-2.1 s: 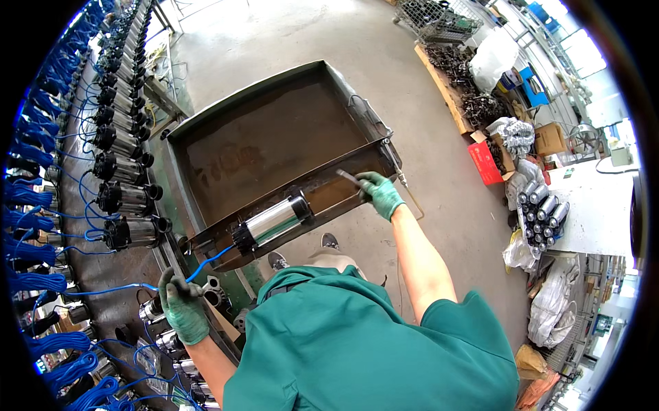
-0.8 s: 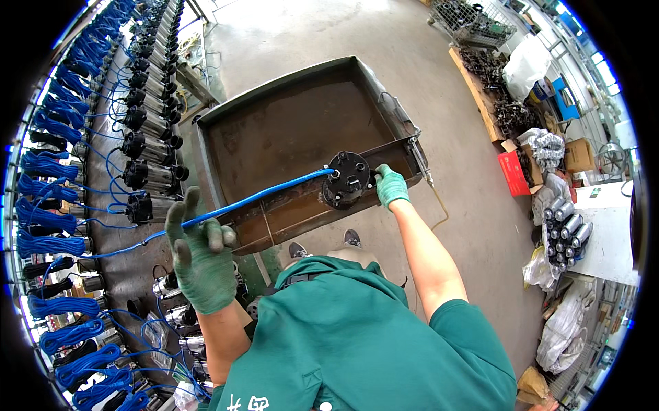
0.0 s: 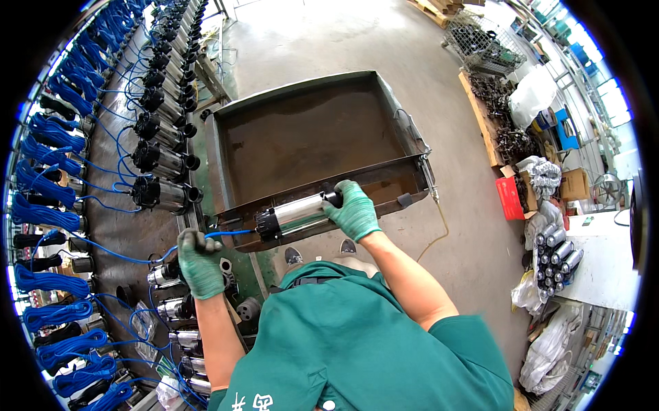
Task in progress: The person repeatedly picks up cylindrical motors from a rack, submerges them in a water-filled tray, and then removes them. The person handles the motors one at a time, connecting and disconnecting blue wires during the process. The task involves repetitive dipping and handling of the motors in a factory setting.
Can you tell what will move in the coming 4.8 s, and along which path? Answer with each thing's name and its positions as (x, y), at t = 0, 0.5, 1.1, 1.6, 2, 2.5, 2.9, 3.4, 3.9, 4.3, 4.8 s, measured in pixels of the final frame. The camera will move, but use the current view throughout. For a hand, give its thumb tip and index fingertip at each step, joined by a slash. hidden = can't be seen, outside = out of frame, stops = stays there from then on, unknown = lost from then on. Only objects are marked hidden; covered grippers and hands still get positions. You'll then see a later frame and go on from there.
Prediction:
steel and black pump motor with blue cable: (297, 215) (353, 189) (352, 191) (271, 221) (151, 243) (162, 241) stops
metal water tray cart: (314, 154) (314, 154) (314, 154) (314, 154) (314, 154) (314, 154) (314, 154) (311, 156) (307, 154) (302, 136) (293, 116)
left hand: (186, 234)/(192, 230) (203, 238)/(227, 219) (207, 226)/(221, 217) (150, 246)/(157, 248) (84, 261)/(86, 254) (135, 257)/(136, 253) (169, 247)/(175, 247) (248, 180)/(246, 192) (238, 176)/(236, 186) (235, 153)/(232, 164) (233, 124)/(230, 134)
right hand: (327, 204)/(338, 189) (377, 191)/(378, 186) (382, 191)/(378, 181) (344, 200)/(331, 189) (192, 216)/(195, 213) (164, 230)/(177, 222) (280, 189)/(284, 185) (376, 148)/(379, 150) (364, 141)/(372, 149) (357, 117)/(366, 126) (345, 87)/(355, 95)

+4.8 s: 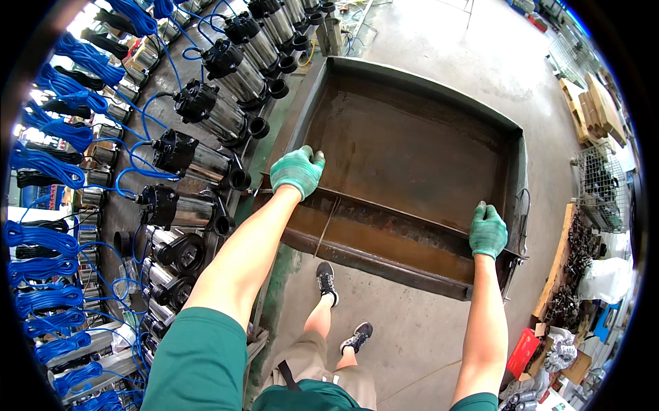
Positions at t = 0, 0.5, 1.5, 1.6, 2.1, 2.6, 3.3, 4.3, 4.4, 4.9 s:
steel and black pump motor with blue cable: (180, 208) (180, 208) (180, 208) (180, 208) (180, 208) (180, 208) (185, 206) (382, 219) (380, 218) (368, 213)
metal water tray cart: (399, 175) (402, 157) (406, 159) (405, 158) (409, 158) stops
left hand: (320, 154)/(308, 162) (326, 129)/(313, 137) (330, 142)/(319, 148) (332, 143)/(322, 149) (329, 142)/(318, 147) (340, 134)/(330, 132) (135, 184)/(157, 189) (313, 185)/(322, 201) (315, 185)/(317, 202) (327, 213)/(316, 196)
right hand: (482, 201)/(483, 216) (485, 178)/(486, 193) (486, 190)/(488, 203) (486, 192)/(488, 205) (481, 193)/(482, 207) (483, 190)/(488, 196) (426, 227)/(424, 231) (427, 225)/(431, 211) (420, 219)/(428, 206) (410, 216)/(430, 203)

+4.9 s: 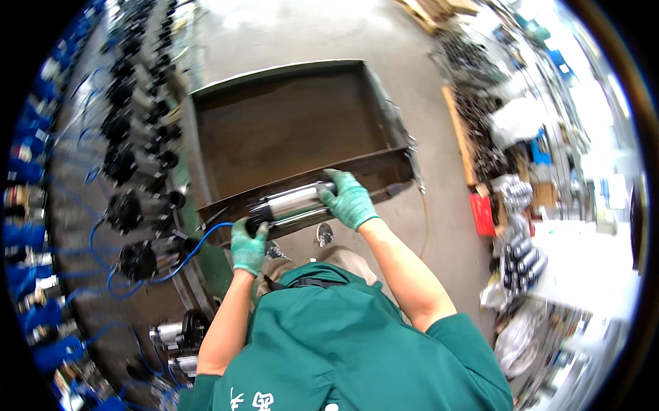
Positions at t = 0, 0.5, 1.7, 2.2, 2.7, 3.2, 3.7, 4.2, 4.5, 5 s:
steel and black pump motor with blue cable: (291, 206) (279, 204) stops
right hand: (322, 190)/(330, 172) (406, 184)/(413, 184) (347, 194)/(341, 191) (343, 187)/(341, 188) (345, 188)/(341, 197) (343, 180)/(339, 194) (342, 189)/(336, 195) (344, 188)/(341, 197) (339, 186)/(340, 202) (337, 181)/(333, 192)

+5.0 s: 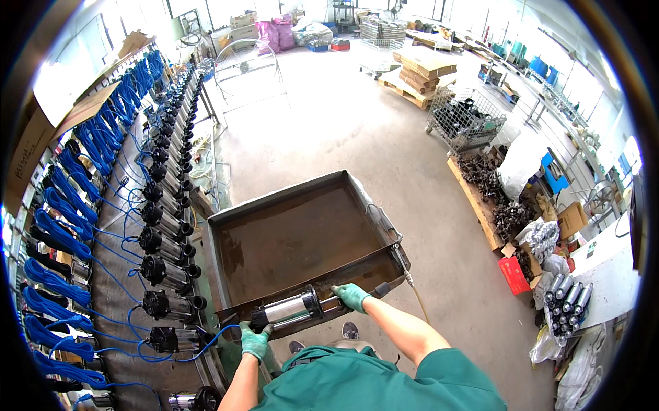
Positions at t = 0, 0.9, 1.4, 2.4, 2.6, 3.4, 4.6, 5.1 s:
air hose with metal nozzle: (407, 274) (407, 274) (407, 274) (365, 321) (365, 321) (366, 321) (400, 277) (400, 277)
left hand: (271, 326)/(253, 322) (269, 327)/(253, 322) (267, 329)/(250, 324) (271, 330)/(251, 324) (271, 330)/(250, 324) (271, 329)/(250, 324) (238, 323)/(229, 316) (229, 326)/(225, 319)
right hand: (331, 287)/(330, 296) (332, 291)/(335, 301) (366, 275)/(374, 267) (351, 288)/(347, 290) (350, 288)/(345, 291) (349, 288)/(345, 292) (304, 282)/(307, 277) (299, 287)/(303, 285)

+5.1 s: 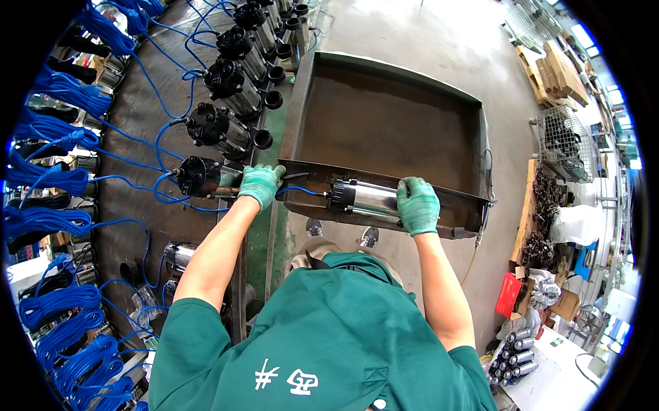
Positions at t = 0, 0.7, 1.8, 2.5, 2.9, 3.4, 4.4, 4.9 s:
steel and black pump motor with blue cable: (371, 199) (363, 195) (359, 194) (359, 193) (360, 196) (361, 193) (414, 216) (412, 213)
metal T-handle wrench: (292, 176) (306, 189) (313, 190) (312, 190) (309, 188) (310, 188) (305, 190) (305, 187)
left hand: (281, 180)/(279, 170) (295, 185)/(297, 186) (305, 190)/(307, 188) (304, 192)/(308, 182) (303, 196)/(306, 186) (305, 189)/(302, 181) (298, 192)/(291, 195) (291, 186)/(292, 180)

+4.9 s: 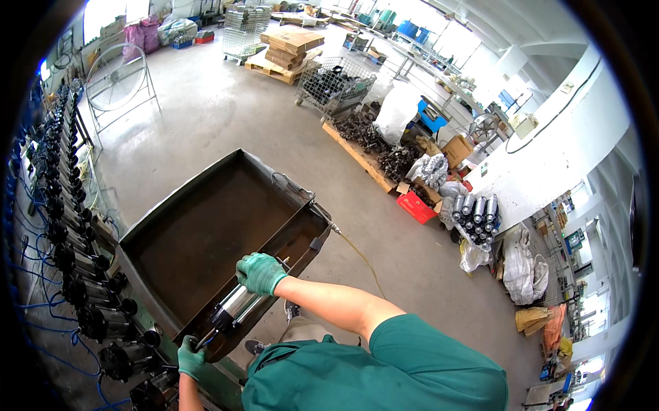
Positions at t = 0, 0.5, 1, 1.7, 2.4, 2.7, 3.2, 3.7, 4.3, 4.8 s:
steel and black pump motor with blue cable: (240, 301) (244, 299) (222, 313) (219, 312) (226, 304) (234, 299) (261, 275) stops
air hose with metal nozzle: (333, 225) (333, 225) (333, 225) (333, 225) (333, 225) (333, 225) (334, 223) (285, 265) (169, 320) (220, 321)
left hand: (202, 345)/(197, 342) (203, 344)/(197, 340) (211, 347)/(203, 339) (211, 349)/(205, 342) (207, 347)/(209, 347) (208, 348)/(204, 344) (198, 372)/(190, 369) (265, 257)/(245, 244) (105, 299)/(109, 295) (189, 287)/(187, 280)
right hand: (240, 275)/(244, 272) (244, 274)/(248, 271) (246, 270)/(250, 268) (246, 269)/(250, 267) (243, 272)/(248, 270) (242, 273)/(247, 271) (331, 225)/(339, 221) (298, 277)/(293, 267) (368, 284)/(376, 287) (327, 243)/(325, 244)

